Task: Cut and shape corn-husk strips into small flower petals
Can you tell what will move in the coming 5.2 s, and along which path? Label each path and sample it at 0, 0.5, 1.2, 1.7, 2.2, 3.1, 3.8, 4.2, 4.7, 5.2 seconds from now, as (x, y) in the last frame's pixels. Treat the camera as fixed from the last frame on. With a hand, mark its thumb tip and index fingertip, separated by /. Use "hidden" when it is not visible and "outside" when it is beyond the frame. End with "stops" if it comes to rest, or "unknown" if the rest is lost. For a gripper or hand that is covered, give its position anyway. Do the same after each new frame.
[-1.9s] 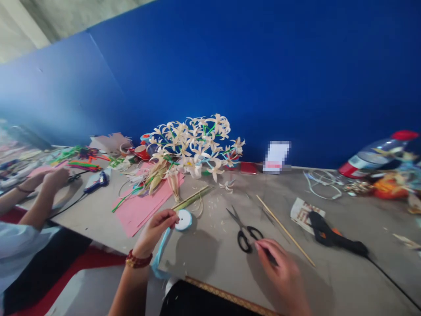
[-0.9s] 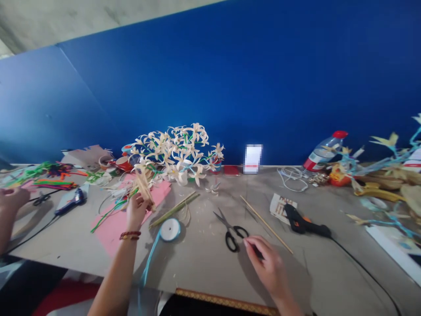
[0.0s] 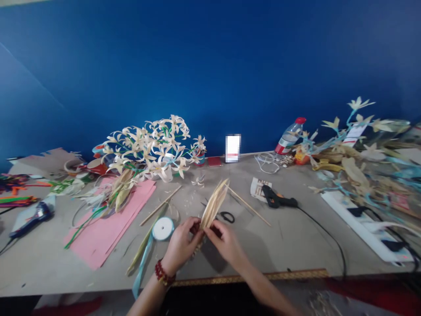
dried corn husk bundle: (212, 211) (207, 230) (209, 221) (206, 218) (207, 217) (208, 216) (176, 217) (127, 199) (144, 198) (138, 206)
thin corn-husk strip: hidden hidden hidden hidden hidden hidden (243, 217) (298, 201) (252, 210) (227, 247)
left hand: (203, 231)/(204, 225) (202, 226)/(202, 229) (211, 225)/(213, 230) (213, 231)/(214, 228) (209, 231)/(209, 232) (208, 230)/(208, 234) (187, 220)/(189, 227) (138, 212)/(131, 218) (147, 202)/(143, 196) (219, 242)/(229, 236)
right hand: (206, 228)/(205, 232) (219, 228)/(219, 238) (216, 233)/(217, 241) (218, 232)/(217, 238) (217, 231)/(219, 238) (216, 232)/(219, 239) (257, 213)/(256, 216) (283, 212)/(286, 215) (247, 219)/(248, 226) (223, 239)/(228, 243)

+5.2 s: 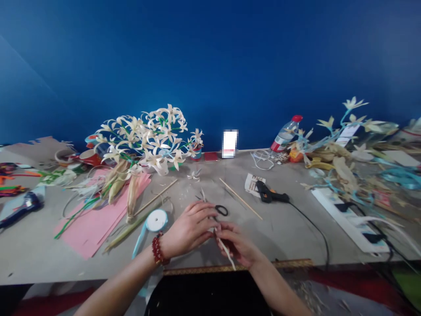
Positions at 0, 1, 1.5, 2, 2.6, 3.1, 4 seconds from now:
thin corn-husk strip: (219, 237) (216, 230) (218, 196) (213, 190) (216, 188) (215, 186) (227, 189)
wooden stick: (241, 199) (241, 199) (241, 199) (241, 199) (237, 192) (209, 204) (211, 205)
left hand: (212, 233)/(222, 227) (210, 231)/(206, 237) (212, 226)/(216, 219) (219, 219)/(222, 221) (211, 207)/(212, 208) (208, 205)/(207, 210) (207, 209)/(209, 214)
right hand: (216, 230)/(220, 234) (224, 228)/(226, 233) (227, 218)/(224, 218) (221, 221)/(216, 220) (245, 197)/(245, 200) (214, 205)/(214, 210) (210, 206)/(213, 217)

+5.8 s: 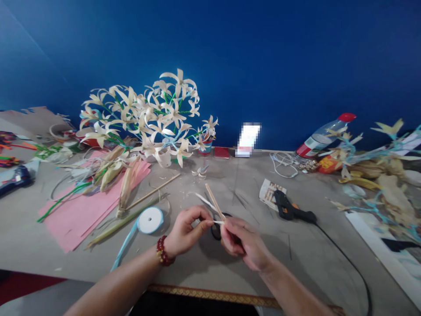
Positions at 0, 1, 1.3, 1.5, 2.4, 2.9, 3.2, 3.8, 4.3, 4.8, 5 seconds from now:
thin corn-husk strip: (209, 206) (199, 210) (206, 214) (211, 209) (219, 213) (213, 211) (225, 211) (225, 211) (224, 224) (218, 220) (224, 224)
wooden stick: (223, 219) (219, 226) (221, 223) (220, 226) (221, 228) (220, 232) (227, 223) (228, 223) (233, 222) (224, 232) (234, 222)
left hand: (213, 221)/(209, 227) (213, 226)/(212, 232) (212, 223)/(210, 228) (213, 225)/(212, 230) (215, 231)/(213, 233) (218, 234)/(213, 234) (214, 231)/(211, 232) (212, 228)/(211, 224) (215, 229)/(210, 231) (218, 233)/(214, 235) (214, 230)/(209, 231)
right hand: (224, 219)/(228, 240) (218, 225)/(225, 248) (223, 223)/(227, 247) (220, 224)/(227, 247) (222, 225)/(229, 251) (217, 228)/(224, 253) (229, 218)/(232, 248) (228, 220)/(234, 246) (231, 216)/(239, 245) (222, 225)/(231, 253) (234, 215)/(239, 246)

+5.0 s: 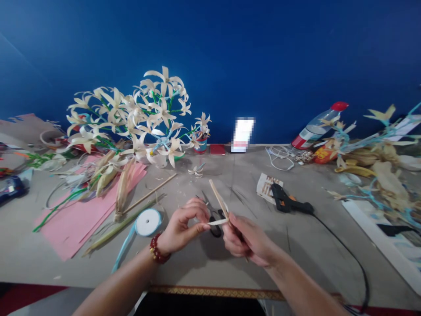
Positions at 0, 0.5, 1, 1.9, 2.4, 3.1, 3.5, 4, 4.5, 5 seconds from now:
thin corn-husk strip: (220, 222) (218, 227) (225, 206) (214, 194) (199, 190) (215, 201) (216, 210) (217, 223) (216, 215) (218, 219)
wooden stick: (230, 219) (227, 225) (291, 185) (226, 234) (222, 220) (220, 225) (221, 229) (226, 227) (224, 229) (231, 228)
left hand: (210, 228)/(206, 230) (211, 230)/(207, 232) (208, 226)/(205, 227) (200, 211)/(201, 214) (190, 207)/(192, 206) (212, 221)/(211, 224) (211, 224)/(213, 227) (209, 221)/(209, 225) (210, 225)/(212, 228) (207, 218)/(208, 222)
right hand: (229, 212)/(236, 242) (225, 221)/(238, 247) (280, 188)/(272, 209) (226, 231)/(219, 231) (223, 218)/(231, 229) (214, 220)/(218, 233) (214, 221)/(219, 237) (221, 218)/(226, 237) (214, 221)/(220, 240) (225, 216)/(231, 236)

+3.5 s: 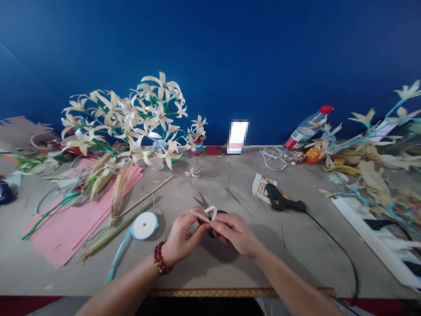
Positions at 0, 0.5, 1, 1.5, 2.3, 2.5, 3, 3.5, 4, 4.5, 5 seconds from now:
thin corn-husk strip: (213, 211) (214, 222) (213, 215) (215, 219) (219, 185) (204, 189) (214, 202) (185, 191) (189, 202) (188, 197) (188, 196)
wooden stick: (218, 227) (223, 226) (221, 227) (228, 226) (312, 208) (260, 197) (244, 207) stops
black-handled scissors: (210, 213) (210, 213) (210, 213) (210, 213) (210, 213) (210, 213) (210, 213) (213, 217) (224, 221) (215, 240) (216, 239)
left hand: (208, 224)/(210, 227) (207, 221)/(207, 225) (208, 225)/(210, 228) (204, 218)/(205, 223) (196, 203)/(194, 208) (196, 205)/(195, 212) (207, 221)/(208, 217) (189, 202)/(186, 205) (189, 203)/(186, 206) (193, 202)/(190, 207) (194, 202)/(192, 207)
right hand: (211, 221)/(217, 237) (218, 218)/(224, 237) (212, 221)/(217, 240) (222, 216)/(228, 235) (307, 189)/(291, 195) (257, 197)/(255, 189) (213, 216)/(212, 224) (221, 229)/(222, 221) (223, 236)/(224, 237) (228, 268)/(220, 250) (225, 261)/(222, 252)

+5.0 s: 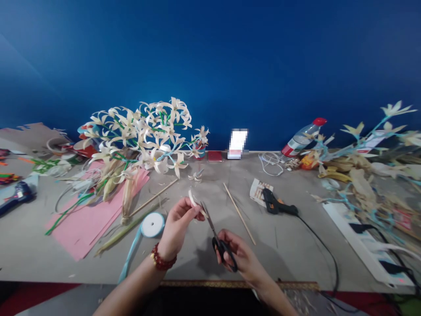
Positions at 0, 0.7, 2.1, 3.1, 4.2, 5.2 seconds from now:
thin corn-husk strip: (193, 201) (193, 199) (199, 200) (203, 203) (203, 228) (211, 221)
black-handled scissors: (217, 238) (219, 240) (219, 241) (218, 243) (225, 232) (234, 217)
left hand: (199, 207)/(196, 211) (199, 206)/(197, 209) (203, 212)/(202, 216) (205, 217)/(203, 226) (207, 225)/(204, 230) (213, 225)/(211, 228)
right hand: (224, 256)/(222, 249) (225, 256)/(225, 251) (226, 260)/(227, 253) (214, 257)/(225, 254) (218, 248)/(224, 242) (218, 226)/(224, 221)

